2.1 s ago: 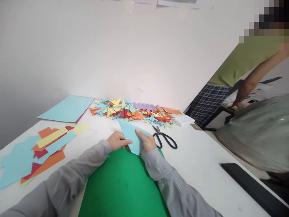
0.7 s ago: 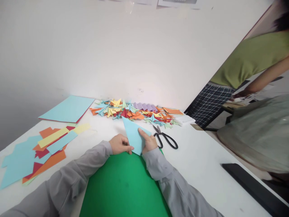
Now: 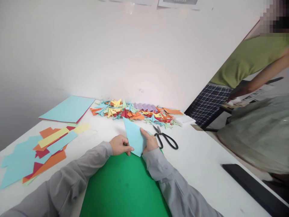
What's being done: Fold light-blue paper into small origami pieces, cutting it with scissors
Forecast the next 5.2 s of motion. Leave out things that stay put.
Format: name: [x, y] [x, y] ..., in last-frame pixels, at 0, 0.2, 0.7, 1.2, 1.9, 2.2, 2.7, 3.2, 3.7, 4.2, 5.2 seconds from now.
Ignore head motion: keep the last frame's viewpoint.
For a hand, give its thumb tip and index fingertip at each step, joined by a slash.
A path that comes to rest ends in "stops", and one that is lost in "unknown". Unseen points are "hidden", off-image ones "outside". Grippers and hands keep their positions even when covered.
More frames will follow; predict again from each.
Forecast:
light-blue folded paper: [136, 137] [136, 137] [136, 137] [135, 135] [132, 128] [133, 128] [132, 129] [131, 131] [131, 132] stops
left hand: [135, 150]/[131, 154] [135, 150]/[130, 153] [134, 150]/[131, 153] [134, 141]/[130, 143] [132, 135]/[127, 136] [130, 134]/[126, 135] [128, 130]/[123, 135] [126, 128]/[122, 132] [126, 127]/[122, 131] [123, 125]/[121, 130] [120, 123]/[120, 123]
right hand: [140, 128]/[140, 130] [139, 129]/[139, 129] [140, 128]/[139, 128] [138, 129]/[137, 129] [127, 139]/[130, 139] [128, 137]/[132, 136] [126, 139]/[130, 139] [125, 141]/[129, 140] [124, 141]/[129, 140] [123, 143]/[128, 142] [123, 143]/[127, 143]

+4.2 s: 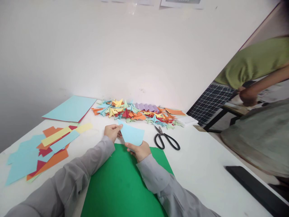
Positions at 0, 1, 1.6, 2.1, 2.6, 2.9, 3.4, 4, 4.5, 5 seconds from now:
light-blue folded paper: [132, 133] [132, 133] [130, 134] [129, 135] [130, 134] [130, 133] [138, 123] [131, 130] stops
left hand: [124, 125]/[123, 130] [122, 123]/[122, 123] [120, 122]/[118, 123] [117, 120]/[116, 124] [119, 121]/[118, 125] [118, 120]/[119, 123] [125, 129]/[123, 128] [132, 139]/[132, 140] [132, 140]/[132, 141] [134, 141]/[132, 139]
right hand: [125, 143]/[129, 142] [125, 143]/[129, 142] [124, 144]/[128, 144] [123, 146]/[127, 145] [124, 144]/[128, 144] [125, 144]/[128, 143] [145, 129]/[150, 129] [136, 132]/[137, 136] [141, 128]/[139, 136] [129, 137]/[135, 142]

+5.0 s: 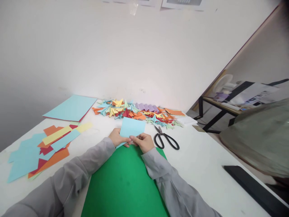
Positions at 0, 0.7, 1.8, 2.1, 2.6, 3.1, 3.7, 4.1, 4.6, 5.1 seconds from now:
left hand: [135, 140]/[132, 138] [134, 139]/[131, 137] [127, 133]/[129, 133] [129, 135]/[130, 135] [127, 134]/[131, 135] [121, 129]/[124, 130] [128, 136]/[129, 137] [121, 129]/[123, 130] [117, 123]/[118, 123] [122, 124]/[122, 125]
right hand: [130, 136]/[135, 141] [131, 136]/[134, 139] [137, 132]/[138, 136] [133, 136]/[131, 136] [134, 136]/[134, 137] [145, 131]/[144, 131] [135, 136]/[132, 136] [137, 133]/[136, 135] [141, 132]/[140, 133] [127, 144]/[127, 142]

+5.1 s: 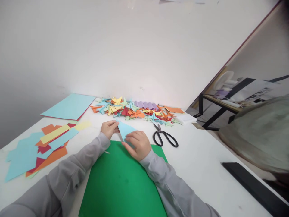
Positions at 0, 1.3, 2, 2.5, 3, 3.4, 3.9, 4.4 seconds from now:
light-blue folded paper: [126, 130] [123, 148] [122, 146] [121, 158] [134, 147] [135, 143] [129, 152] [125, 152]
left hand: [120, 122]/[120, 123] [119, 120]/[122, 124] [122, 125]/[122, 122] [129, 138]/[130, 140] [127, 139]/[127, 141] [125, 135]/[123, 139] [131, 139]/[129, 141] [129, 140]/[127, 141]
right hand: [124, 142]/[125, 140] [126, 138]/[127, 140] [126, 138]/[128, 138] [128, 136]/[131, 138] [142, 125]/[143, 129] [147, 123]/[147, 127] [134, 129]/[133, 134] [136, 127]/[133, 133]

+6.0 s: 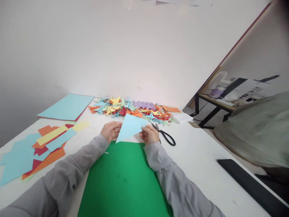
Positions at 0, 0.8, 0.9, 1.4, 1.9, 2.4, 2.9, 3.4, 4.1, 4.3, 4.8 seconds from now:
light-blue folded paper: [131, 126] [128, 132] [128, 132] [127, 133] [127, 133] [126, 136] [128, 133] stops
left hand: [120, 123]/[121, 124] [126, 132]/[126, 129] [126, 133]/[126, 130] [126, 134]/[126, 131] [126, 132]/[127, 130] [125, 132]/[127, 129] [124, 132]/[127, 126] [125, 130]/[126, 128] [121, 130]/[124, 128] [121, 131]/[124, 127] [124, 132]/[126, 126]
right hand: [142, 127]/[144, 128] [133, 132]/[134, 132] [133, 133]/[134, 132] [134, 133]/[135, 134] [134, 133]/[134, 133] [135, 134]/[132, 131] [137, 131]/[135, 128] [135, 132]/[136, 131] [137, 132]/[138, 132] [137, 132]/[137, 131] [137, 131]/[137, 129]

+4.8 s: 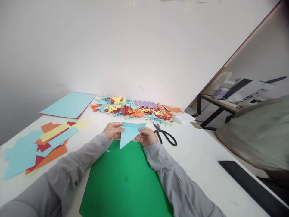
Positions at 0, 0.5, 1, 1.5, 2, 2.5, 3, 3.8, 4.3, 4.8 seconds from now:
light-blue folded paper: [130, 132] [128, 135] [127, 134] [127, 135] [128, 137] [129, 145] [128, 147] [127, 145] [126, 139] [127, 136]
left hand: [126, 130]/[127, 125] [123, 126]/[125, 128] [127, 131]/[125, 123] [127, 126]/[126, 130] [127, 128]/[126, 130] [129, 137]/[129, 138] [130, 137]/[128, 140] [130, 136]/[127, 138] [127, 129]/[125, 131] [127, 128]/[125, 127]
right hand: [138, 130]/[138, 128] [145, 124]/[136, 129] [135, 130]/[135, 126] [134, 131]/[135, 130] [134, 132]/[135, 130] [132, 134]/[132, 138] [130, 141]/[130, 142] [130, 139]/[132, 141] [133, 129]/[133, 138] [135, 129]/[134, 131]

